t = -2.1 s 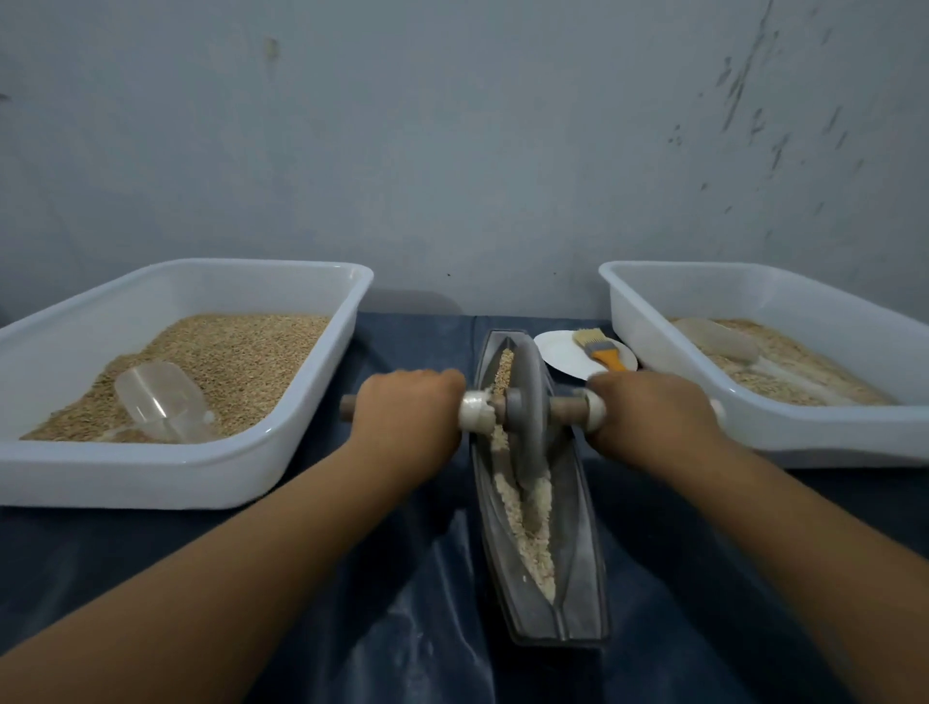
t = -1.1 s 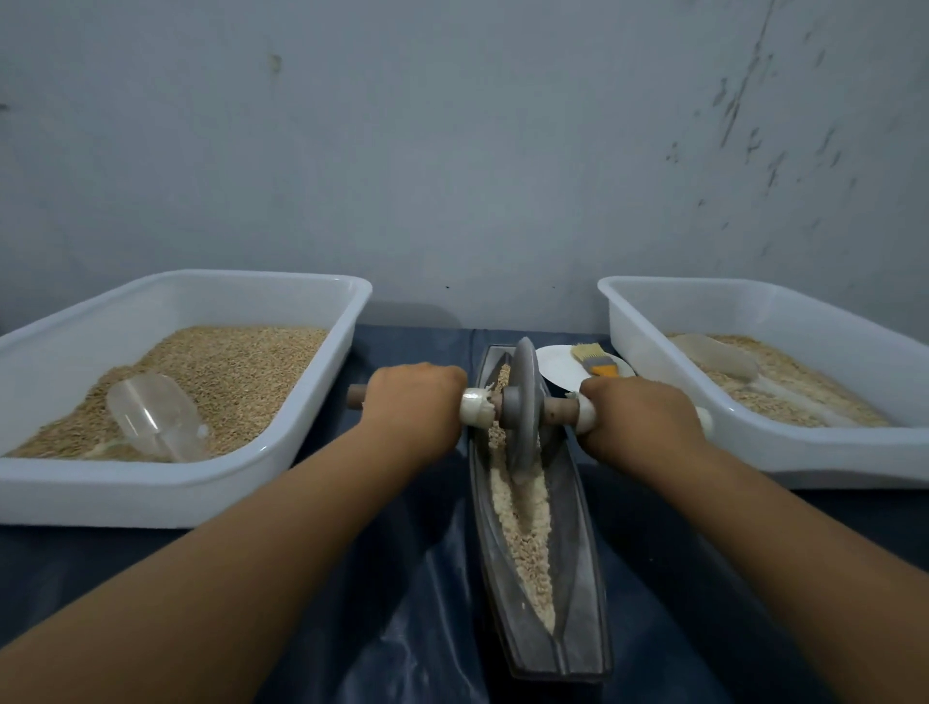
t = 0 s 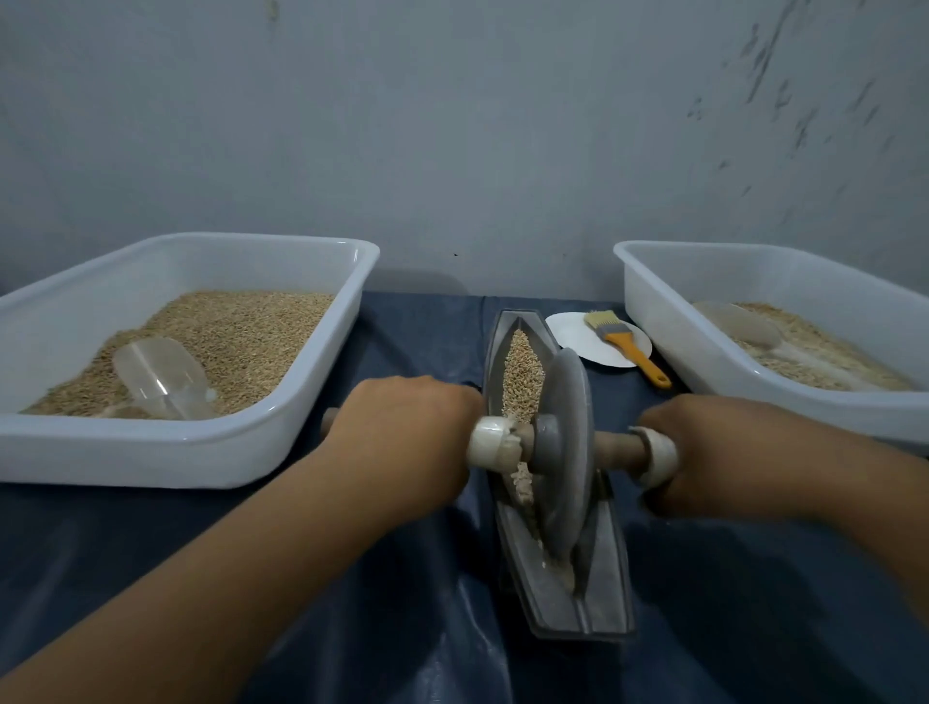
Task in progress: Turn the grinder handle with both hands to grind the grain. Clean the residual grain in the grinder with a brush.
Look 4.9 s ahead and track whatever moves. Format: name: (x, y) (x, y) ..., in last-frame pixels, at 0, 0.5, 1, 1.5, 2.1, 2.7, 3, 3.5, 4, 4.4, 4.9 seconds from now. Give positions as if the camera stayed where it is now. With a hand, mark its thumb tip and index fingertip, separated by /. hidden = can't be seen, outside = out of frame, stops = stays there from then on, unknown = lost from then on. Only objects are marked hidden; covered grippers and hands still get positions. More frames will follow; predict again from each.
metal grinding wheel with handles: (563, 447) (535, 356) (551, 398) (563, 453) (537, 373) (569, 458) (551, 387) (557, 436) (550, 428) (552, 425) (509, 371)
orange-handled brush: (626, 345) (626, 345) (626, 345) (626, 345) (626, 345) (626, 345) (626, 345) (626, 345) (617, 335) (613, 322) (755, 264)
left hand: (443, 439)/(447, 430) (464, 363)/(467, 349) (466, 389)/(474, 378) (444, 462)/(459, 443) (461, 383)/(460, 363) (458, 434)/(463, 422) (466, 386)/(472, 361) (459, 498)/(456, 440) (470, 436)/(462, 412) (467, 440)/(467, 413) (460, 416)/(452, 412)
right hand: (642, 516)/(619, 476) (590, 359)/(597, 359) (609, 419)/(623, 418) (664, 506)/(675, 486) (606, 374)/(611, 373) (658, 505)/(645, 480) (598, 401)/(600, 395) (605, 348)/(588, 321) (625, 365)/(624, 349) (617, 337)/(623, 315) (776, 267)/(771, 256)

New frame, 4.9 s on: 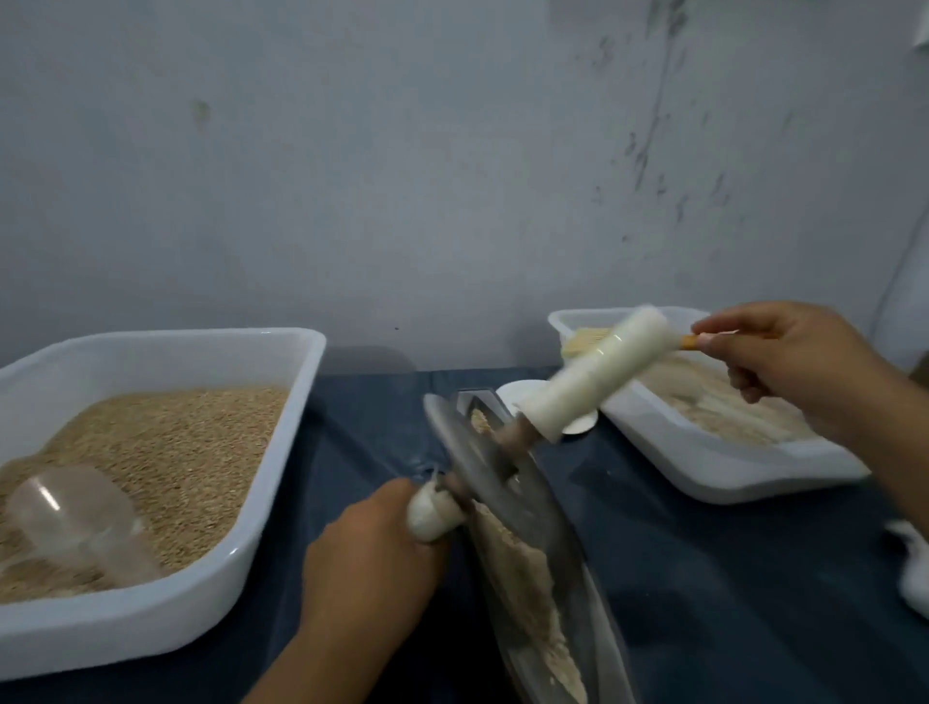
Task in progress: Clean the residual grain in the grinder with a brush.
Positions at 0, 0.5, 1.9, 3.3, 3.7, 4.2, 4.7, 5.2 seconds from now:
metal grinding wheel with handles: (482, 464) (404, 443) (384, 422) (396, 424) (397, 425) (401, 427) (403, 427) (409, 426)
orange-handled brush: (679, 343) (587, 410) (513, 449) (527, 489) (515, 431) (506, 433) (584, 505) (577, 540)
left hand: (439, 519)/(429, 515) (407, 493)/(397, 511) (390, 493)/(372, 513) (392, 493)/(383, 495) (393, 493)/(384, 489) (393, 495)/(383, 495) (396, 496)/(387, 494) (399, 497)/(391, 493)
right hand: (697, 346)/(691, 336) (607, 384)/(605, 396) (520, 403)/(527, 424) (520, 417)/(534, 444) (516, 376)/(533, 397) (507, 403)/(516, 422) (585, 419)/(581, 436) (555, 433)/(562, 457)

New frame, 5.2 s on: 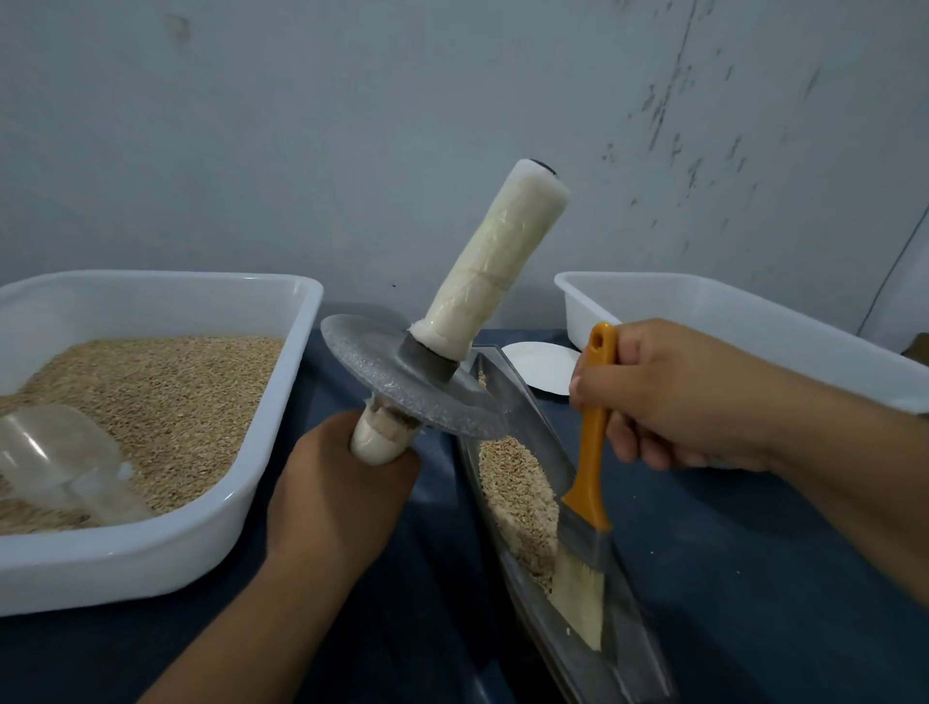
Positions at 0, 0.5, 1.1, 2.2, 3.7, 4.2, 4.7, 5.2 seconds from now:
metal grinding wheel with handles: (417, 375) (403, 369) (404, 371) hidden (411, 379) (414, 382) (418, 389) (452, 406)
orange-handled brush: (586, 496) (532, 413) (538, 338) hidden (528, 375) (561, 355) (617, 380) (574, 374)
right hand: (574, 385)/(579, 411) (529, 348)/(537, 374) (560, 276)/(563, 292) unknown

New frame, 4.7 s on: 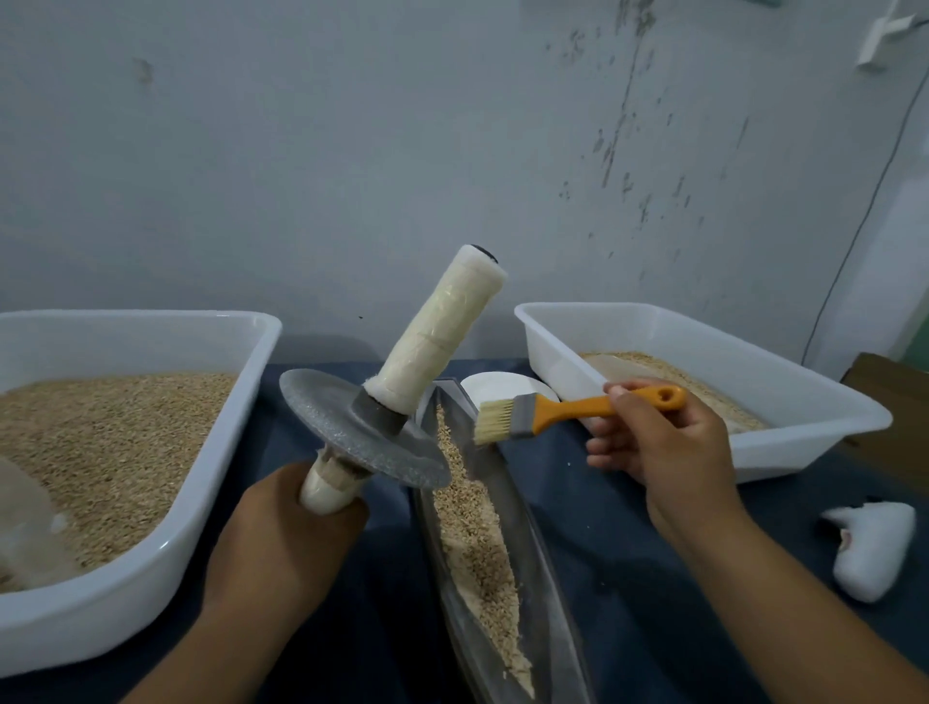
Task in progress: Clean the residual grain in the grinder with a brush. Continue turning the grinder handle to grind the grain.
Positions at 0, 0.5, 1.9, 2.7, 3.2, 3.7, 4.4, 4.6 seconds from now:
metal grinding wheel with handles: (367, 427) (399, 443) (482, 529) (468, 478) (454, 429) (479, 516) (461, 457) (477, 485)
orange-handled brush: (563, 411) (529, 402) (526, 417) stops
left hand: (358, 503)/(348, 496) (379, 505)/(371, 487) (386, 581)/(375, 555) (390, 501)/(391, 486) (382, 443)/(386, 431) (380, 543)/(382, 523) (385, 486)/(394, 463) (389, 522)/(401, 494)
right hand: (613, 384)/(608, 387) (545, 404)/(545, 400) (549, 540)/(531, 487) (537, 497)/(521, 476) (520, 436)/(506, 423) (556, 529)/(536, 503) (528, 477)/(507, 451) (542, 509)/(524, 485)

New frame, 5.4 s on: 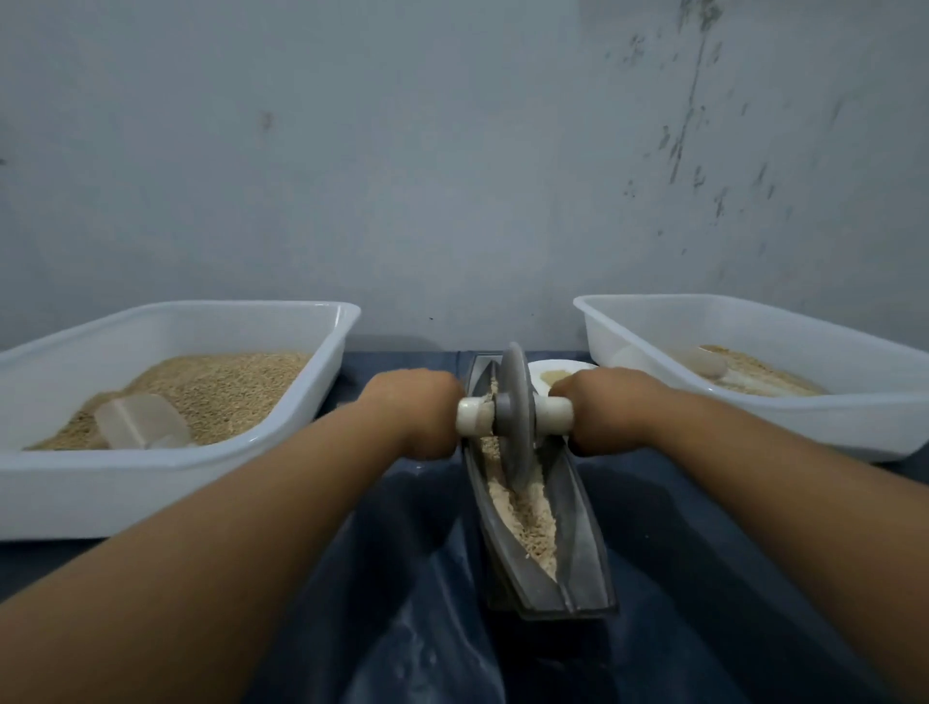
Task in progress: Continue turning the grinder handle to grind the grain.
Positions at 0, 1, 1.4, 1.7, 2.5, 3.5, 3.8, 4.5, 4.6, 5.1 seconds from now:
metal grinding wheel with handles: (514, 415) (522, 435) (534, 448) (511, 413) (508, 415) (537, 459) (511, 406) (528, 442) (517, 413) (531, 463)
left hand: (446, 439)/(452, 421) (443, 458)/(457, 434) (444, 460)/(458, 440) (441, 432)/(455, 419) (442, 433)/(454, 419) (401, 463)/(403, 454) (412, 416)/(415, 410) (410, 441)/(411, 434) (419, 414)/(422, 409) (389, 508)/(405, 486)
right hand: (574, 439)/(559, 425) (590, 454)/(566, 437) (613, 475)/(589, 460) (572, 423)/(557, 410) (576, 428)/(558, 413) (645, 494)/(629, 477) (596, 418)/(579, 405) (616, 466)/(608, 448) (598, 437)/(585, 423) (652, 504)/(630, 475)

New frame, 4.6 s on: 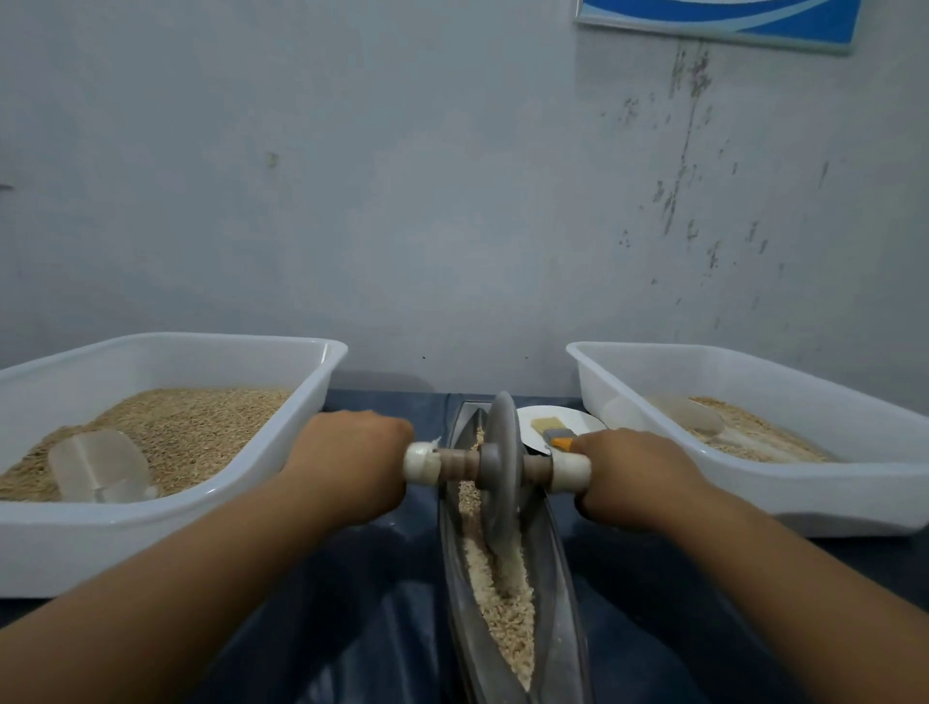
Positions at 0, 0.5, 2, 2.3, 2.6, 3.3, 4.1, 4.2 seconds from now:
metal grinding wheel with handles: (501, 467) (511, 528) (507, 504) (511, 493) (495, 488) (499, 484) (492, 502) (488, 481)
left hand: (397, 465)/(400, 460) (352, 575)/(373, 548) (390, 519)/(393, 507) (397, 521)/(407, 502) (397, 517)/(403, 502) (402, 521)/(411, 503) (398, 548)/(399, 530) (406, 521)/(403, 508)
right hand: (587, 497)/(574, 481) (642, 581)/(619, 546) (602, 541)/(592, 519) (605, 556)/(590, 526) (593, 517)/(582, 500) (588, 533)/(576, 504) (585, 510)/(570, 493) (570, 478)/(556, 465)

